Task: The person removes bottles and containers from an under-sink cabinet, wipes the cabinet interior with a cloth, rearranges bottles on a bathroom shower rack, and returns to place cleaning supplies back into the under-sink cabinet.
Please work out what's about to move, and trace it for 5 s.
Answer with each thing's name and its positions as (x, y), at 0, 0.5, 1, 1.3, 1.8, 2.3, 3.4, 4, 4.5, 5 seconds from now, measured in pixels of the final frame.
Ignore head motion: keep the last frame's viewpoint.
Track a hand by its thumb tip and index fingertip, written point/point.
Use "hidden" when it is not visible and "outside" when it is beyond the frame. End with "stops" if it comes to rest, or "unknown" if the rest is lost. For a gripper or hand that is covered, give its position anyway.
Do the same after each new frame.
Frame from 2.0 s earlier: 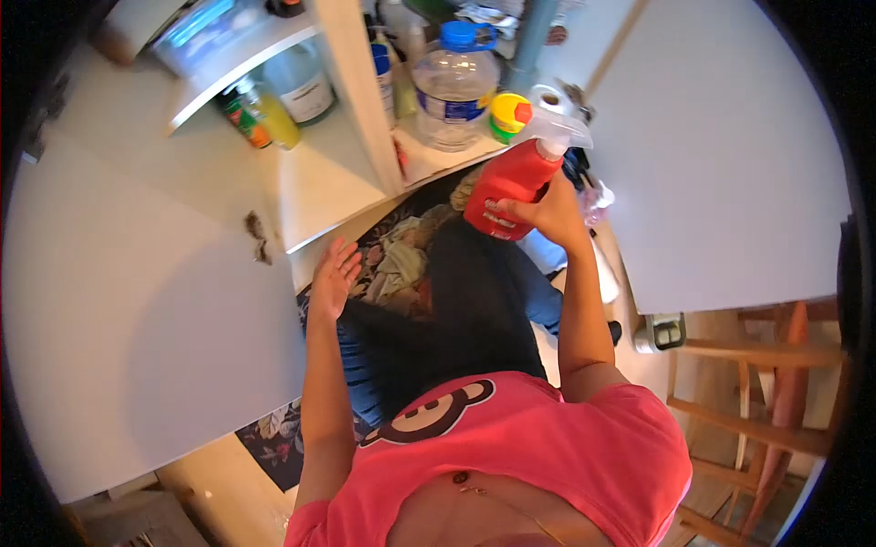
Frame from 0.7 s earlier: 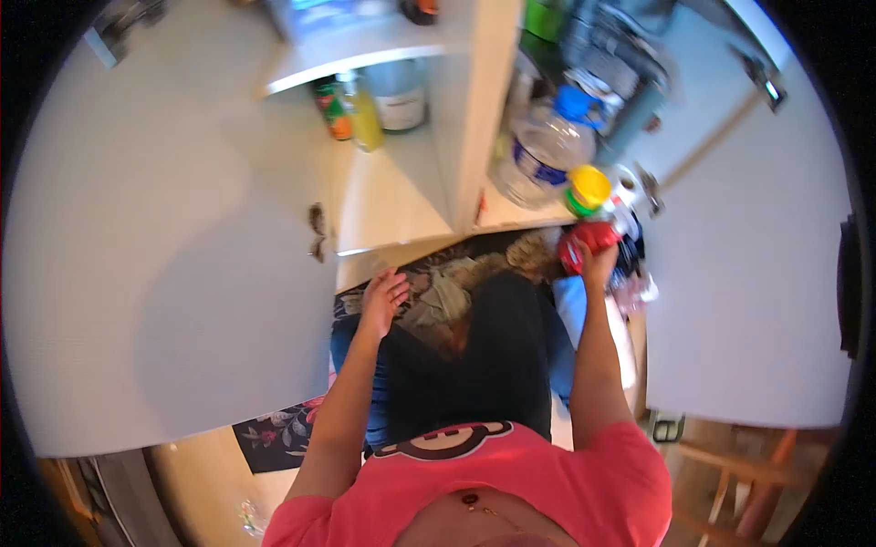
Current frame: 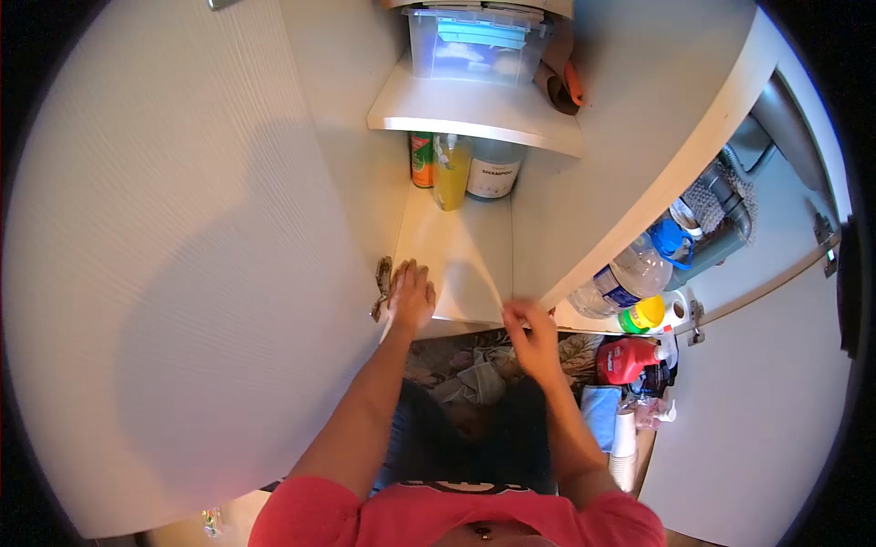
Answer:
yellow floral pump bottle: (450, 174) (449, 182) (460, 281) (454, 330) (501, 361) (513, 368) (518, 370) stops
left hand: (429, 285)/(423, 267) (430, 288)/(424, 269) (426, 336)/(414, 316) (387, 364)/(425, 345) (432, 410)/(471, 384) (448, 417)/(485, 392) (460, 416)/(492, 390) (462, 417)/(494, 392) unknown
right hand: (509, 317)/(509, 309) (441, 162)/(461, 140) (482, 252)/(502, 233) (499, 302)/(506, 262) (565, 330)/(556, 277) (577, 330)/(562, 285) (579, 333)/(570, 289) (582, 330)/(570, 294) (586, 340)/(576, 290) (588, 340)/(577, 298)

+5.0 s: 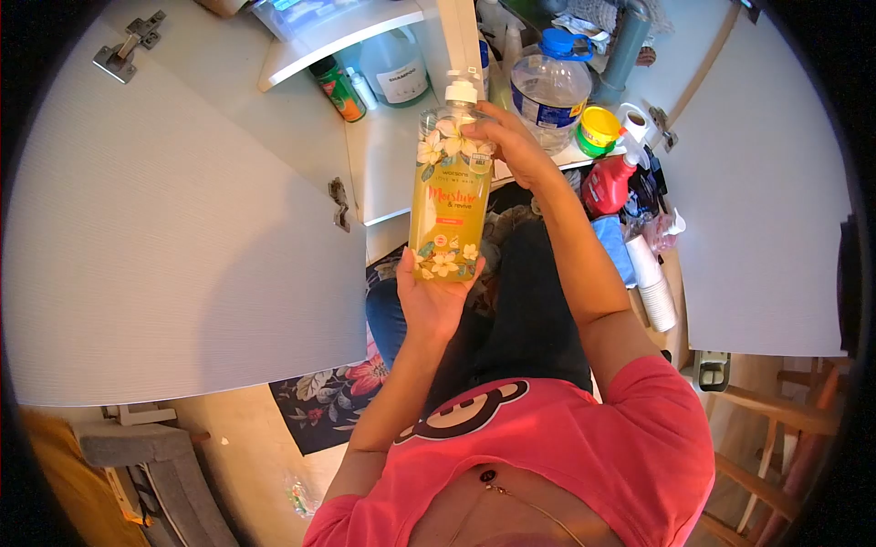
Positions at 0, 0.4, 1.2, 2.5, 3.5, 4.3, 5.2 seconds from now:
yellow floral pump bottle: (452, 196) (455, 199) (595, 171) (590, 191) stops
green aerosol can with black cap: (338, 89) (338, 89) (338, 89) (338, 89) (384, 143) (494, 206) (619, 174)
left hand: (407, 249)/(434, 223) (409, 251)/(436, 225) (417, 239)/(424, 234) (401, 188)/(382, 169) (402, 191)/(357, 177) (465, 269)/(468, 241) (397, 244)/(415, 237)
right hand: (467, 127)/(460, 111) (468, 135)/(464, 117) (596, 156)/(625, 137) (351, 109)/(352, 97) (373, 134)/(392, 87) (483, 164)/(527, 119) (634, 129)/(681, 123)

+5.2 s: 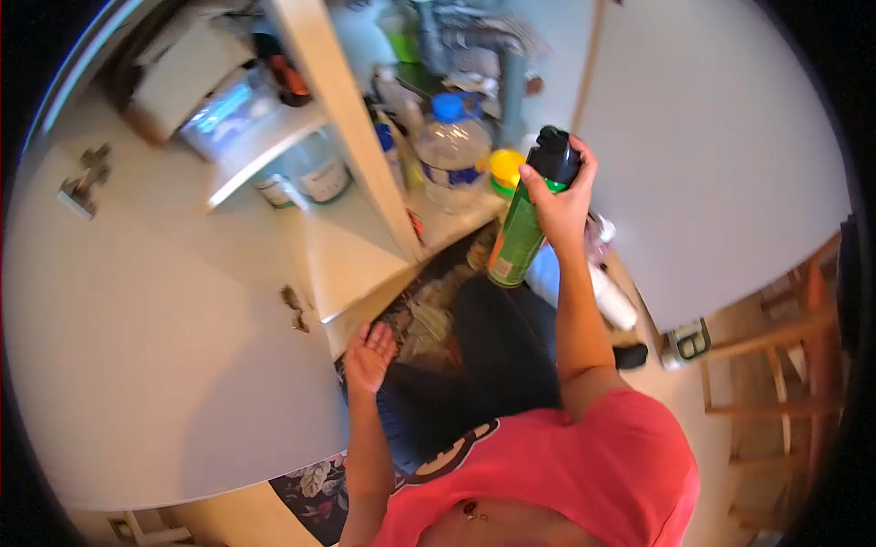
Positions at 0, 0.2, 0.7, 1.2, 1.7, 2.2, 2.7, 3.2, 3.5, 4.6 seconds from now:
green aerosol can with black cap: (528, 212) (613, 237) (639, 251) (625, 256) (631, 266) stops
small white bottle: (294, 193) (294, 193) (294, 193) (294, 193) (294, 193) (294, 193) (294, 193) (296, 230) (315, 257) (362, 287)
left hand: (354, 334)/(369, 323) (351, 331)/(366, 321) (346, 337)/(358, 325) (350, 336)/(360, 325) (352, 319)/(358, 312) (329, 280)/(313, 270) (331, 281)/(312, 268) (335, 282)/(313, 270) (321, 289)/(320, 279) (355, 326)/(359, 304)
right hand: (525, 169)/(568, 144) (610, 198)/(660, 178) (631, 231)/(664, 214) (620, 241)/(650, 228) (628, 235)/(674, 243) (396, 242)/(390, 232) (285, 210)/(282, 198) (297, 213)/(295, 204) (317, 227)/(314, 216) (354, 233)/(337, 233)

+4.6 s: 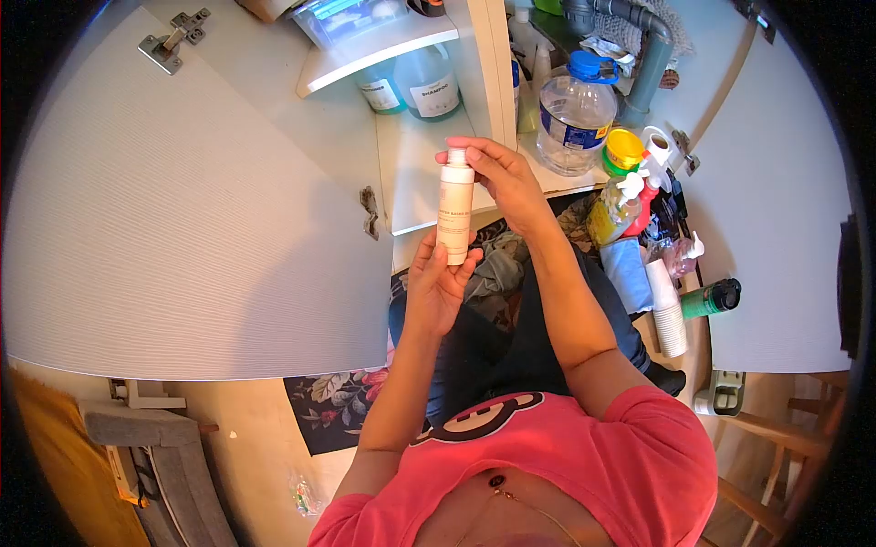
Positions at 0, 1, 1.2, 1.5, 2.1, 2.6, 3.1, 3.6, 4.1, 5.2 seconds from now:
small white bottle: (454, 209) (466, 217) (466, 218) (464, 228) (543, 165) stops
translucent shampoo gallon jug: (428, 83) (428, 83) (428, 83) (428, 83) (428, 83) (428, 83) (428, 83) (418, 91) (424, 153) (713, 338)
left hand: (437, 246)/(447, 225) (468, 257)/(454, 233) (469, 258)/(453, 233) (464, 259)/(451, 239) (447, 263)/(450, 258) (441, 256)/(439, 251) (396, 253)/(425, 236) (399, 244)/(431, 230) (399, 252)/(428, 239) (411, 256)/(432, 246)
right hand: (469, 150)/(448, 145) (476, 156)/(453, 152) (478, 158)/(455, 153) (487, 191)/(473, 178) (544, 154)/(548, 140) (547, 151)/(552, 138) (419, 92)/(418, 92) (407, 45)/(416, 35) (414, 192)/(416, 157) (744, 289)/(756, 286)

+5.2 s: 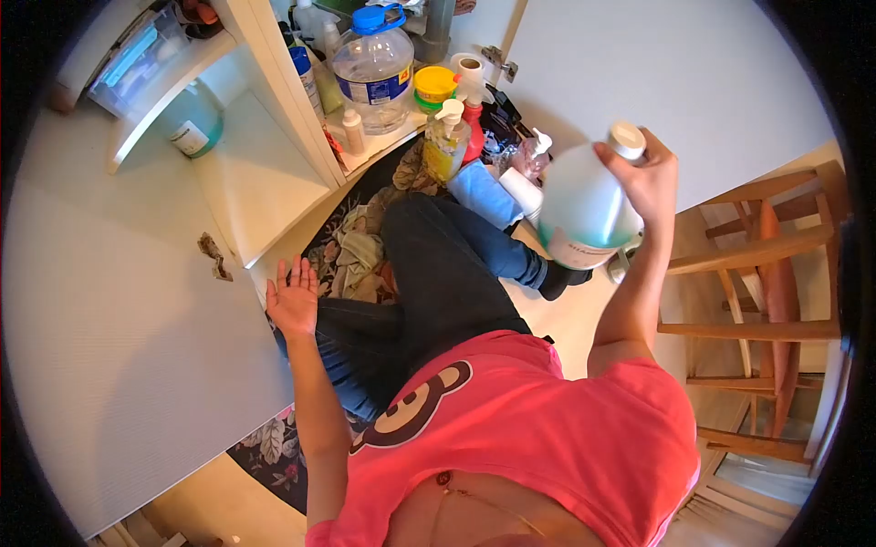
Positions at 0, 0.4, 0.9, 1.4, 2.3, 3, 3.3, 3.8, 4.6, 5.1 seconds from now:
translucent shampoo gallon jug: (591, 202) (613, 224) (633, 243) (627, 326) hidden hidden (622, 319) (622, 319) (622, 319) hidden
translucent gallon jug with white label: (190, 120) (190, 120) (190, 120) (190, 120) (193, 140) (219, 158) (313, 176) (637, 245) (579, 356) hidden
left hand: (268, 279)/(282, 260) (273, 274)/(287, 257) (273, 275)/(286, 258) (279, 269)/(291, 254) (257, 229)/(243, 211) (252, 239)/(227, 234) (282, 266)/(263, 252) (291, 265)/(288, 257) (290, 265)/(290, 260) (344, 268)/(341, 271)
right hand: (604, 145)/(616, 139) (642, 182)/(656, 186) (663, 206)/(672, 208) (661, 275)/(664, 281) (180, 112)/(189, 102) (209, 129)/(228, 138) (326, 122)/(341, 128) (684, 206)/(676, 240) (549, 246)/(568, 244) (321, 234)/(318, 228)

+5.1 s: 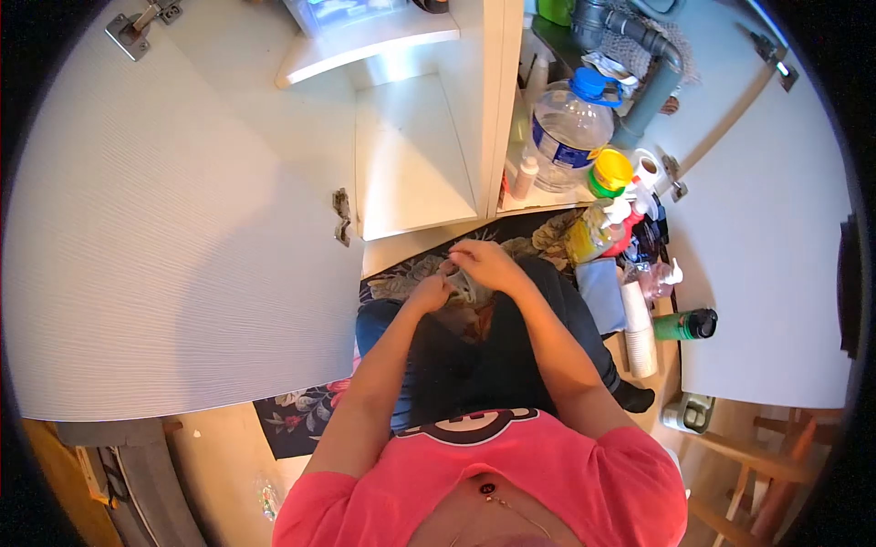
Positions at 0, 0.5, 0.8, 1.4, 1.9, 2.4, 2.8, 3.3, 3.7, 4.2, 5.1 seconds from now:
pale green cleaning cloth: (465, 284) (440, 219) (436, 194) (421, 145) (421, 219) (445, 131) (458, 119) (404, 183) (429, 131) (423, 136) (397, 141)
left hand: (451, 291)/(447, 291) (368, 214)/(371, 215) (401, 245)/(395, 241) (387, 244)/(388, 243) (371, 256)/(375, 253) (384, 247)/(385, 247) (402, 254)/(393, 250) (396, 245)/(393, 242) (391, 240)/(385, 234) (386, 247)/(386, 241) (399, 239)/(392, 234)
right hand: (455, 260)/(454, 251) (455, 184)/(459, 174) (402, 202)/(408, 177) (398, 131)/(398, 123) (414, 186)/(410, 177) (417, 117)/(431, 105) (405, 88)/(411, 77) (367, 189)/(361, 169) (394, 129)/(396, 114) (383, 137)/(401, 116) (360, 149)/(363, 137)

